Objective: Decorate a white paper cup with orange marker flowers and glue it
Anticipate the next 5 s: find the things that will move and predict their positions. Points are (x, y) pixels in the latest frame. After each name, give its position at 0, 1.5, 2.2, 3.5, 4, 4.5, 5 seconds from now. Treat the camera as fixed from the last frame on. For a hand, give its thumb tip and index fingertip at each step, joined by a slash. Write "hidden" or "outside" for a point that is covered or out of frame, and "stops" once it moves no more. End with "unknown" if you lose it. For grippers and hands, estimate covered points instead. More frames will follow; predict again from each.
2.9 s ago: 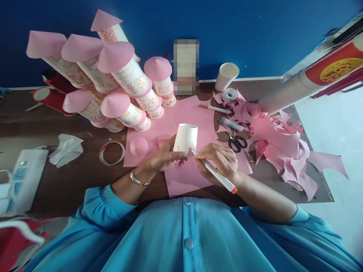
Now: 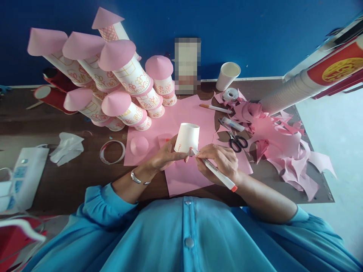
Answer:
left hand: (189, 157)/(192, 144) (187, 152)/(189, 143) (186, 155)/(189, 143) (185, 153)/(188, 137) (189, 156)/(188, 131) (181, 146)/(186, 140) (184, 149)/(188, 138)

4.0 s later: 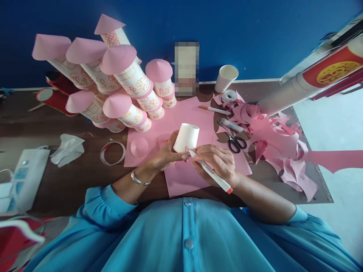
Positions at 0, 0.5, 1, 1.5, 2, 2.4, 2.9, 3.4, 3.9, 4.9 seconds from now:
white paper cup with orange drawings: (186, 139) (185, 135) (185, 137) (186, 138) (185, 137) (184, 136) (183, 136) (182, 133) (182, 135) (177, 130)
white marker with red-orange end: (212, 173) (214, 171) (213, 172) (213, 171) (213, 171) (215, 173) (212, 170) (214, 172) (212, 169) (220, 140)
left hand: (188, 157)/(187, 133) (181, 147)/(185, 141) (183, 149)/(187, 139) (184, 150)/(187, 144) (183, 150)/(188, 141) (183, 149)/(187, 137) (179, 149)/(185, 133) (176, 143)/(182, 143) (180, 149)/(184, 142) (171, 141)/(176, 136)
right hand: (194, 160)/(193, 160) (197, 157)/(196, 158) (195, 157)/(194, 159) (196, 156)/(194, 158) (196, 156)/(195, 159) (197, 157)/(196, 159) (194, 158)/(193, 158) (196, 159)/(196, 158) (196, 158)/(196, 155) (205, 130)/(199, 127)

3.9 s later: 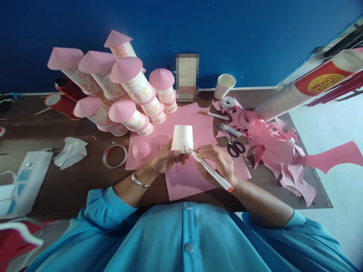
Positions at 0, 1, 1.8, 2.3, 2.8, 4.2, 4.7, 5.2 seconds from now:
white paper cup with orange drawings: (183, 139) (178, 134) (177, 149) (179, 152) (186, 141) (188, 147) stops
white marker with red-orange end: (212, 172) (219, 144) (223, 154) (220, 174) (222, 169) (218, 184) stops
left hand: (181, 153)/(184, 146) (173, 145)/(177, 140) (176, 163)/(181, 147) (179, 169)/(184, 148) (182, 156)/(190, 142) (190, 164)/(193, 148) stops
right hand: (196, 161)/(196, 158) (205, 135)/(200, 132) (207, 147)/(204, 142) (202, 167)/(201, 165) (203, 164)/(204, 160) (202, 167)/(200, 172) stops

